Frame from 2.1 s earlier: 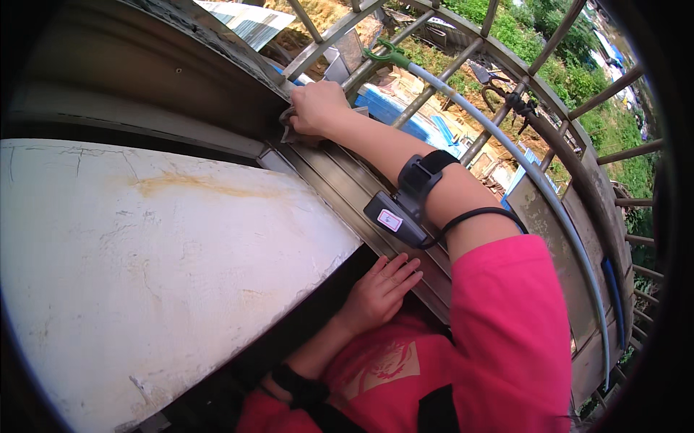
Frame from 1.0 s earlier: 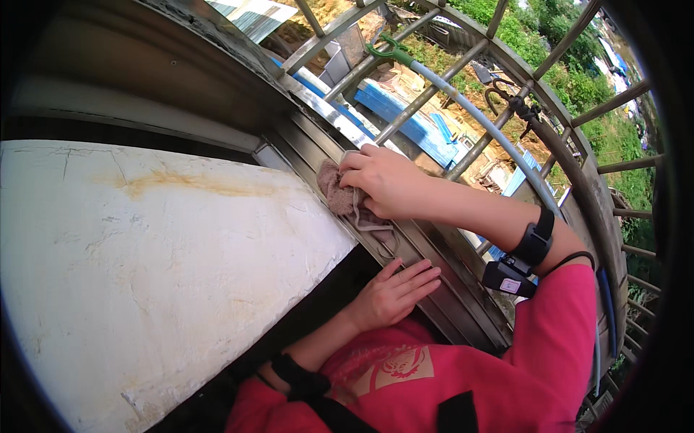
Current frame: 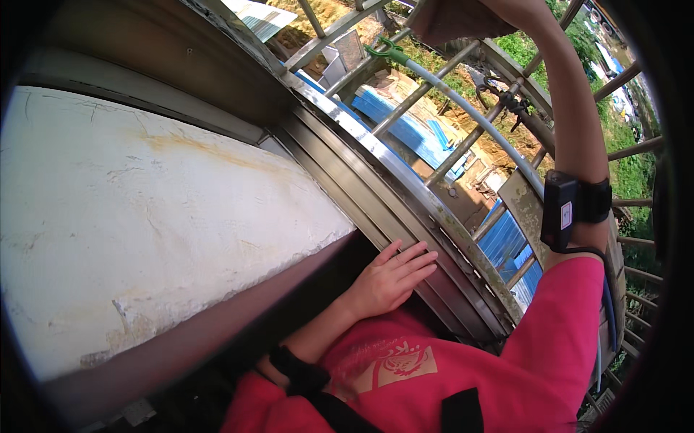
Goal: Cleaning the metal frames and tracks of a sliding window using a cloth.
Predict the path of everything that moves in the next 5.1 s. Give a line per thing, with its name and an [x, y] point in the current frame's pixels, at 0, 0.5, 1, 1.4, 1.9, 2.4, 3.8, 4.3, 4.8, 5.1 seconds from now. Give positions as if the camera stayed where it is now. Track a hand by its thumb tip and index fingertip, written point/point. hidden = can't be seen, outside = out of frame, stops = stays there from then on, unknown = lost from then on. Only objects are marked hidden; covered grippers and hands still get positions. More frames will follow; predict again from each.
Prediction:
brown cleaning cloth: [455, 19] [414, 205] [444, 166] [348, 166] [354, 172] [322, 119] [473, 94] [446, 223] [382, 219] [423, 271]
left hand: [407, 286]/[434, 266] [383, 220]/[410, 185] [391, 201]/[411, 180] [370, 204]/[401, 202] [384, 211]/[404, 208] [384, 209]/[408, 216] [368, 125]/[401, 101] [461, 270]/[479, 268] [378, 237]/[412, 233] [421, 285]/[435, 281]
right hand: outside [427, 156]/[414, 157] [491, 112]/[436, 107] [300, 135]/[299, 127] [307, 148]/[317, 141] [314, 148]/[322, 146] unknown

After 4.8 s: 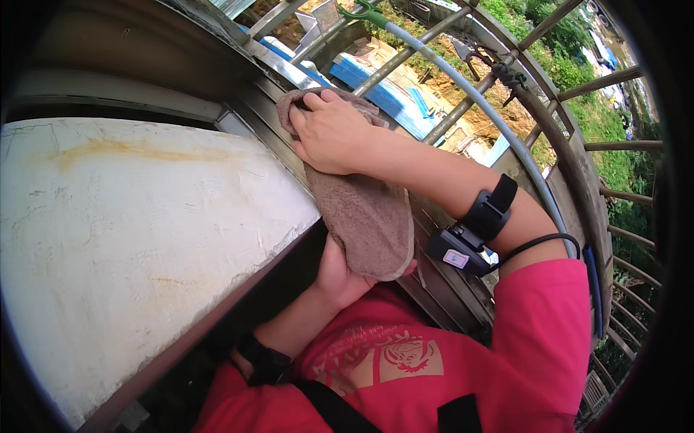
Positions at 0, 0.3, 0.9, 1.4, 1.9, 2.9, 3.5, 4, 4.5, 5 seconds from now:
brown cleaning cloth: [356, 200] [403, 258] [355, 176] [328, 149] [316, 144] [304, 146] [319, 114] [318, 148] [299, 128] [304, 143]
left hand: [351, 221]/[390, 216] [400, 274]/[416, 267] [352, 196]/[389, 198] [382, 182]/[378, 182] [385, 197]/[382, 186] [388, 202]/[390, 190] [401, 226]/[406, 213] [381, 209]/[374, 201] [377, 198]/[368, 181] [379, 202]/[379, 183]
right hand: [302, 157]/[310, 127] [374, 219]/[369, 195] [273, 128]/[281, 102] [262, 116]/[266, 92] [237, 105]/[252, 91] [230, 88]/[233, 86] [304, 25]/[261, 20] [253, 92]/[251, 84] [207, 69]/[194, 67] [228, 97]/[220, 86]

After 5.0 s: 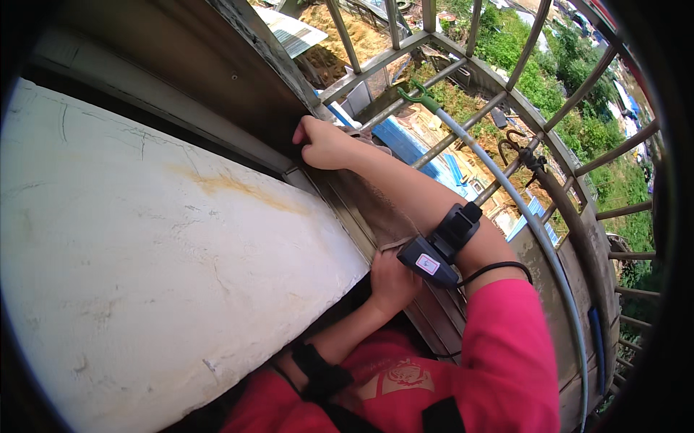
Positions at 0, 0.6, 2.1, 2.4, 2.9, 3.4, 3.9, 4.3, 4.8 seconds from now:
brown cleaning cloth: [367, 206] [373, 198] [348, 192] [387, 207] [381, 209] [383, 208] [376, 214] [353, 181] [377, 194]
left hand: [419, 264]/[421, 248] [417, 261]/[415, 250] [429, 253]/[427, 244] [419, 273]/[419, 269] [416, 274]/[415, 271] [416, 274]/[414, 270] [421, 275]/[421, 266] [422, 261]/[425, 245] [427, 264]/[430, 254]
right hand: [308, 151]/[301, 139] [333, 173]/[325, 162] [298, 144]/[283, 127] [334, 175]/[325, 164] [318, 161]/[313, 152] [333, 152]/[319, 138] [315, 166]/[318, 152] [244, 94]/[243, 78] [325, 131]/[315, 122]

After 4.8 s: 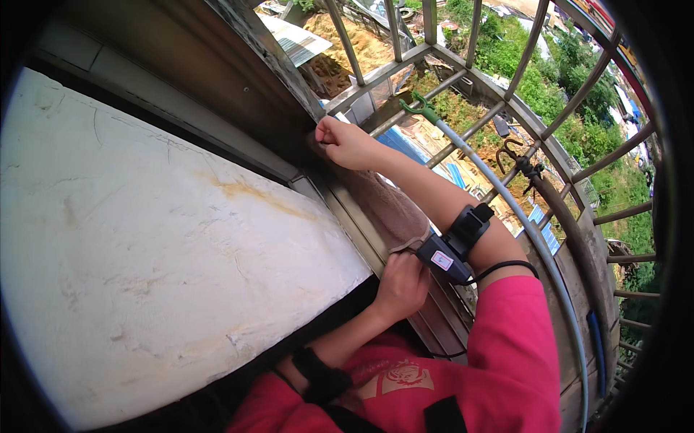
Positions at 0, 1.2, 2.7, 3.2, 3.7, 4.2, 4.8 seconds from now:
brown cleaning cloth: [377, 204] [355, 211] [358, 206] [334, 185] [359, 190] [372, 217] [353, 219]
right hand: [328, 144]/[318, 135] [315, 175]/[316, 168] [320, 162]/[319, 156] [306, 167]/[298, 162] [369, 181]/[366, 156] [345, 148]/[346, 160] [306, 186]/[312, 170]

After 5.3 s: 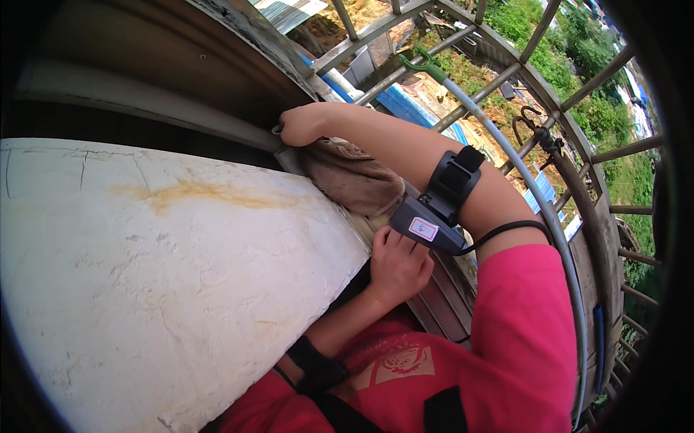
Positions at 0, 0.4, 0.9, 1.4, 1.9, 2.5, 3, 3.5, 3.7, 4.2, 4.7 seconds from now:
brown cleaning cloth: [349, 175] [343, 164] [351, 181] [362, 203] [355, 185] [358, 192] [358, 189] [355, 190] [358, 195] [364, 202] [354, 197]
right hand: [287, 135]/[291, 133] [304, 109]/[292, 107] [307, 148]/[305, 143] [322, 169]/[323, 164] [301, 138]/[308, 127] [311, 151]/[313, 145] [309, 148]/[306, 145] [306, 140]/[305, 135] [312, 153]/[313, 149] [323, 155]/[322, 152] [302, 139]/[299, 140]

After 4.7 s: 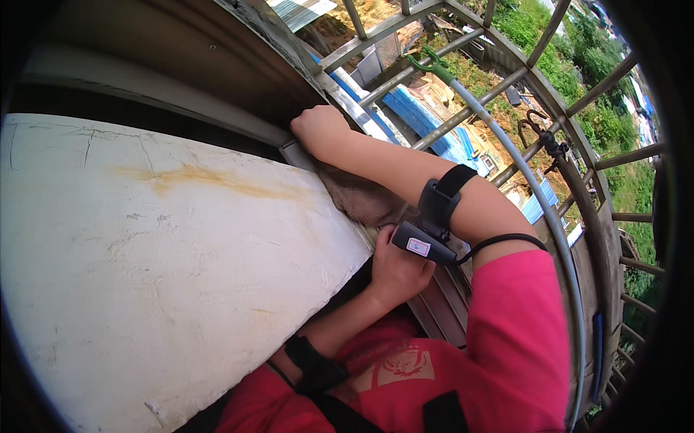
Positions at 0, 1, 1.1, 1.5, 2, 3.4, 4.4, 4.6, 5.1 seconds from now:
brown cleaning cloth: [360, 195] [359, 196] [364, 199] [396, 245] [364, 193] [400, 248] [568, 101] [545, 136] [450, 238]
left hand: [432, 257]/[436, 239] [433, 259]/[434, 241] [433, 260]/[433, 239] [429, 309]/[442, 297] [437, 301]/[452, 286] [420, 307]/[440, 293] [478, 309]/[476, 268] [510, 280]/[440, 176] [423, 216]/[470, 214]
right hand: [310, 134]/[307, 134] [316, 136]/[311, 132] [327, 150]/[323, 143] [366, 201]/[366, 193] [317, 129]/[312, 126] [367, 197]/[369, 192] [586, 100]/[571, 76] [549, 150]/[545, 96] [464, 238]/[446, 205]

